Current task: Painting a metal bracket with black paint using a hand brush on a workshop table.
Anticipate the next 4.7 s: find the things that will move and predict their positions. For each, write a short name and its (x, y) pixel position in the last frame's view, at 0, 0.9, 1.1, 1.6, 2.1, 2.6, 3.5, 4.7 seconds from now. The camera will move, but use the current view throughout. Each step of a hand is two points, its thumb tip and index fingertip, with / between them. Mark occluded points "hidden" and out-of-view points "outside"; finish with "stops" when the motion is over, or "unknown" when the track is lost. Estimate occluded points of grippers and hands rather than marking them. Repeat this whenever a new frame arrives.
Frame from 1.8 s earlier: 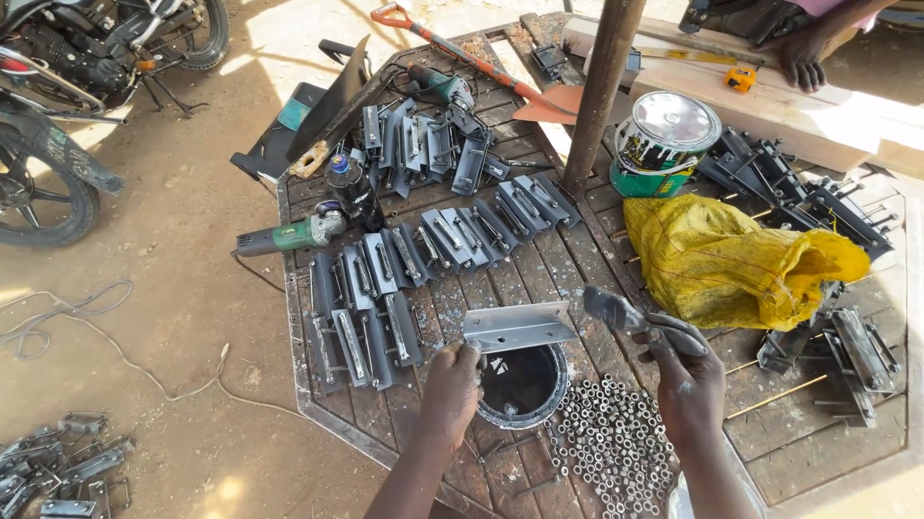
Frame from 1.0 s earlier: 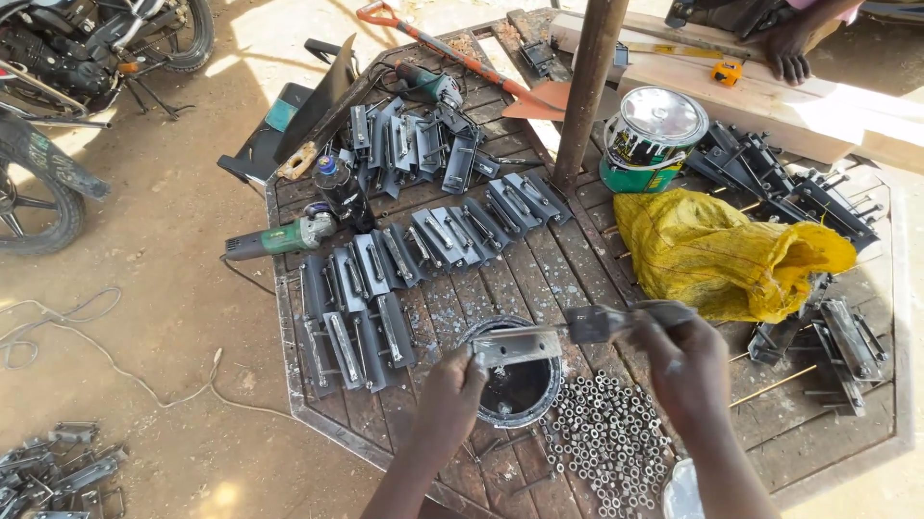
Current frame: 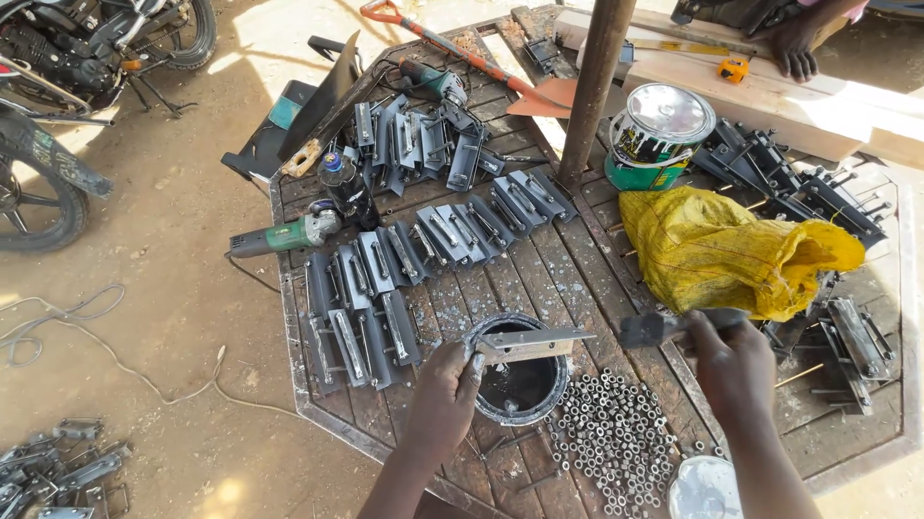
grey metal angle bracket with holes: (528, 345) (532, 349) (538, 350) (542, 361) (534, 345) (533, 359) (532, 386) (521, 327)
paint-covered hand brush: (679, 326) (666, 350) (647, 361) (598, 340) (672, 350) (670, 354) (638, 361) (629, 336)
left hand: (474, 367)/(477, 365) (478, 362)/(486, 388) (494, 364)/(481, 346) (497, 372)/(503, 391) (484, 359)/(492, 386) (489, 369)/(495, 391) (478, 418)/(483, 385) (492, 388)/(488, 405)
right hand: (691, 319)/(685, 330) (675, 350)/(671, 350) (649, 365)/(647, 362) (630, 355)/(613, 339) (688, 362)/(682, 351) (695, 357)/(686, 354) (688, 356)/(664, 360) (655, 349)/(636, 339)

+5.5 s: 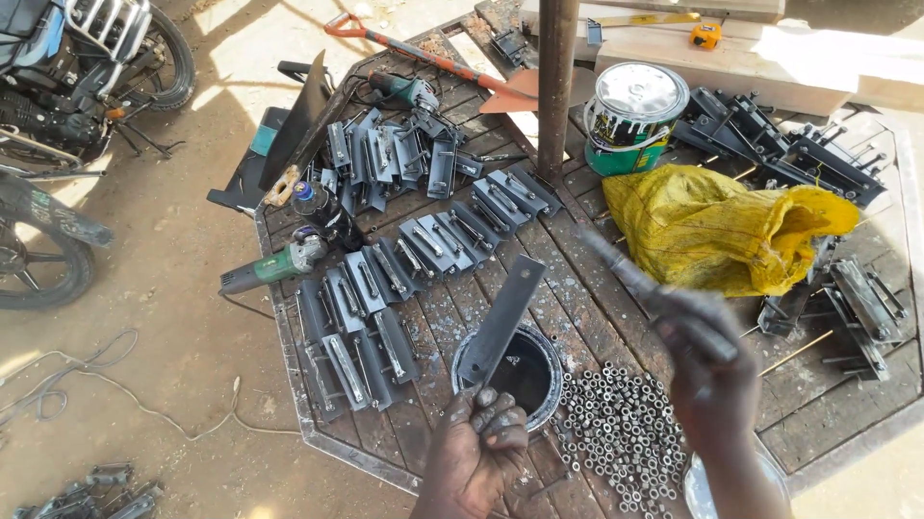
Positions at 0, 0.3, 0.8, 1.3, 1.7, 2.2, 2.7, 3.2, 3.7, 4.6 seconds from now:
grey metal angle bracket with holes: (502, 320) (490, 315) (496, 346) (432, 369) (453, 366) (443, 382) (395, 442) (382, 483) (371, 507) (391, 474)
paint-covered hand brush: (653, 294) (598, 378) (662, 296) (542, 352) (536, 352) stops
left hand: (487, 388)/(483, 405) (461, 370)/(462, 388) (452, 391)/(469, 404) (402, 413)/(418, 426) (425, 401)/(444, 416) (427, 407)/(453, 406) (404, 453)/(386, 433) (368, 493)/(375, 483) outside outside
right hand: (662, 328)/(664, 304) (620, 404)/(604, 388) (666, 340)/(662, 302) (558, 391)/(535, 365) (536, 397)/(526, 373) (434, 421)/(437, 409) (413, 454)/(406, 446) (386, 490)/(384, 487) (513, 491)/(525, 485) (523, 502)/(526, 512)

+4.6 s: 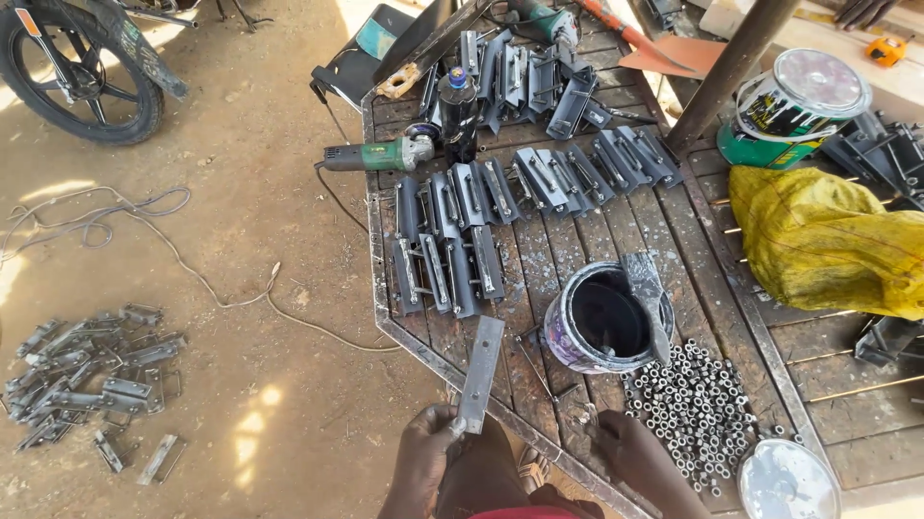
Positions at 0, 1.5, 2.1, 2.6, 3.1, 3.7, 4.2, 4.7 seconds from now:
grey metal angle bracket with holes: (479, 375) (540, 372) (546, 370) (546, 374) (540, 381) (541, 387) (538, 389) (503, 446)
narrow metal plate with two long bolts: (540, 368) (585, 375) (594, 374) (586, 374) (578, 374) (563, 379) (548, 383) (513, 445)
left hand: (463, 427)/(463, 415) (513, 417)/(510, 409) (523, 412)/(519, 404) (523, 414)/(522, 406) (518, 427)/(515, 409) (512, 429)/(515, 419) (492, 424)/(496, 410) (465, 407)/(496, 412)
right hand: (593, 438)/(594, 448) (588, 373)/(584, 375) (600, 371)/(597, 375) (594, 379)/(578, 374) (585, 384)/(616, 393) (571, 391)/(599, 388) (607, 386)/(617, 388) (522, 436)/(508, 401)

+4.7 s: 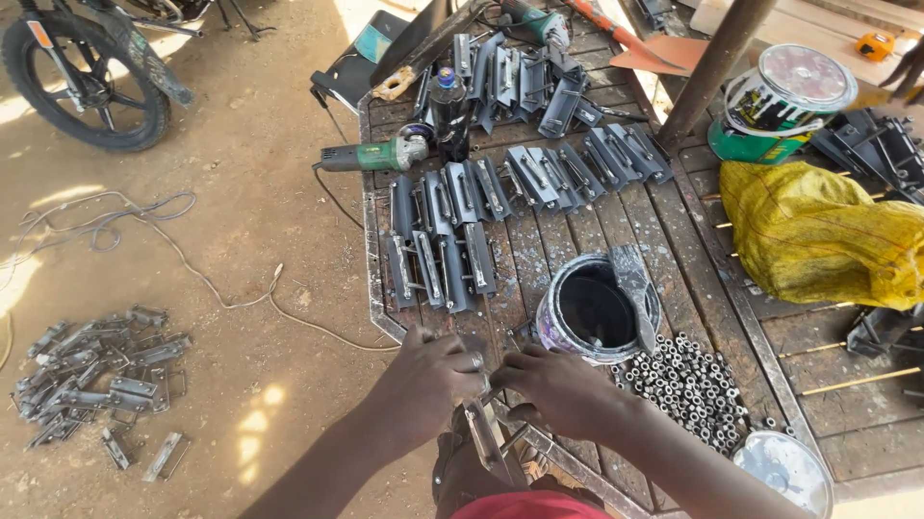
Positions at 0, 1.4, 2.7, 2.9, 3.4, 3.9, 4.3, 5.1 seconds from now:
grey metal angle bracket with holes: (484, 430) (477, 374) (569, 314) (582, 318) (575, 318) (583, 312) (571, 283) (569, 272)
paint-covered hand brush: (635, 294) (635, 294) (646, 307) (660, 330) (622, 321) (677, 323) (710, 325) (693, 336)
narrow metal plate with two long bolts: (498, 432) (536, 367) stops
left hand: (448, 391)/(477, 396) (475, 380)/(495, 404) (514, 281)/(519, 281) (509, 265)/(535, 292) (518, 255)/(538, 291) (583, 317)/(529, 296) (582, 324)/(523, 267) (574, 326)/(521, 266)
right hand: (503, 419)/(491, 387) (501, 426)/(495, 418) (661, 326)/(651, 311) (664, 346)/(662, 336) (636, 341)/(630, 321) (678, 336)/(672, 331) (751, 326)/(736, 327) (734, 349)/(734, 361)

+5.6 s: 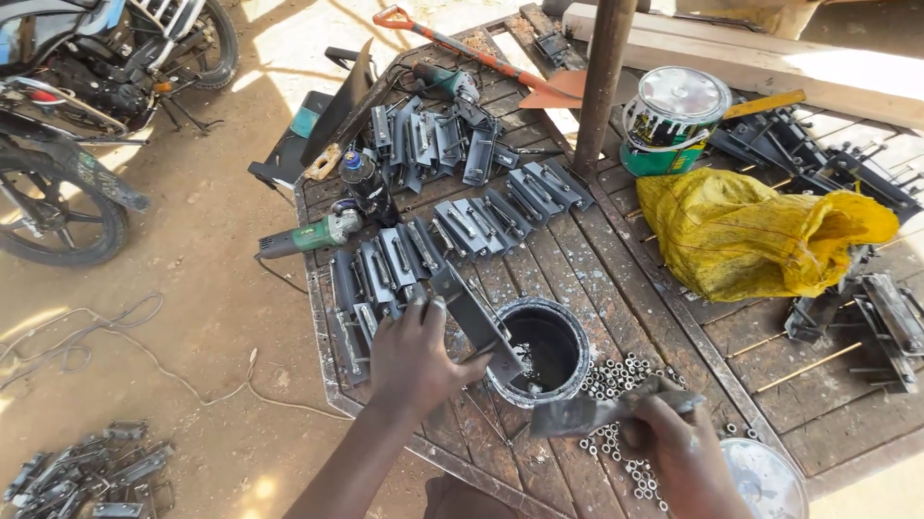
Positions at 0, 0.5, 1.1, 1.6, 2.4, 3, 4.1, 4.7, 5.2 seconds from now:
grey metal angle bracket with holes: (475, 320) (482, 327) (480, 357) (477, 358) (437, 447) (453, 418) (480, 413) (493, 425) (504, 442)
paint-covered hand brush: (609, 411) (594, 381) (598, 373) (609, 441) (560, 446) (576, 433) (557, 422) (547, 414) (544, 423)
narrow metal plate with two long bolts: (494, 418) (494, 418) (494, 418) (494, 418) (485, 404) (526, 415) (503, 407) (505, 421) (508, 442)
left hand: (493, 362)/(438, 310) (503, 362)/(447, 310) (488, 366)/(445, 341) (470, 367)/(439, 394) (381, 446)/(444, 471) (411, 411)/(451, 460) (419, 405)/(474, 461) (444, 411)/(484, 451) (470, 425)/(479, 484)
right hand: (630, 398)/(632, 412) (620, 392)/(622, 395) (621, 393)/(617, 389) (611, 411)/(606, 425) (505, 423)/(504, 418) (546, 445)/(539, 436) (530, 442)/(523, 429) (521, 456)/(522, 426) (517, 470)/(509, 401)

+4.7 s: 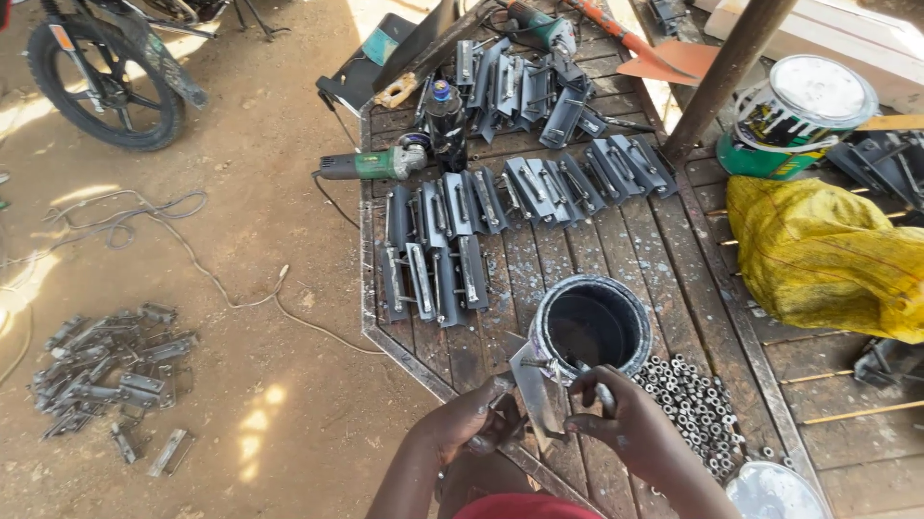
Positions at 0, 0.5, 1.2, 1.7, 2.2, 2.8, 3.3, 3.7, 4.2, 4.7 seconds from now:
grey metal angle bracket with holes: (536, 392) (546, 411) (561, 414) (526, 314) (505, 261) (500, 253) stops
paint-covered hand brush: (602, 395) (597, 403) (602, 403) (564, 300) hidden hidden (797, 326) (833, 354) (879, 390) outside
narrow metal plate with two long bolts: (553, 392) (553, 413) (571, 415) (535, 312) (504, 257) stops
unpainted metal bracket with bolts: outside outside outside outside outside outside outside outside outside (909, 376)
left hand: (495, 367)/(525, 416) (520, 387)/(520, 446) (541, 372)/(551, 439) (477, 312)/(495, 352) (441, 346)/(455, 368) (457, 300)/(458, 324) (590, 279)/(581, 284) (709, 362)/(708, 361) (718, 361)/(706, 369) (781, 369)/(777, 381)
right hand: (566, 430)/(572, 401) (560, 442)/(563, 373) (562, 429)/(562, 393) (535, 323)/(542, 304) (490, 247)/(516, 253) (520, 229)/(518, 229) (785, 344)/(782, 361) outside outside (891, 412)/(875, 412)

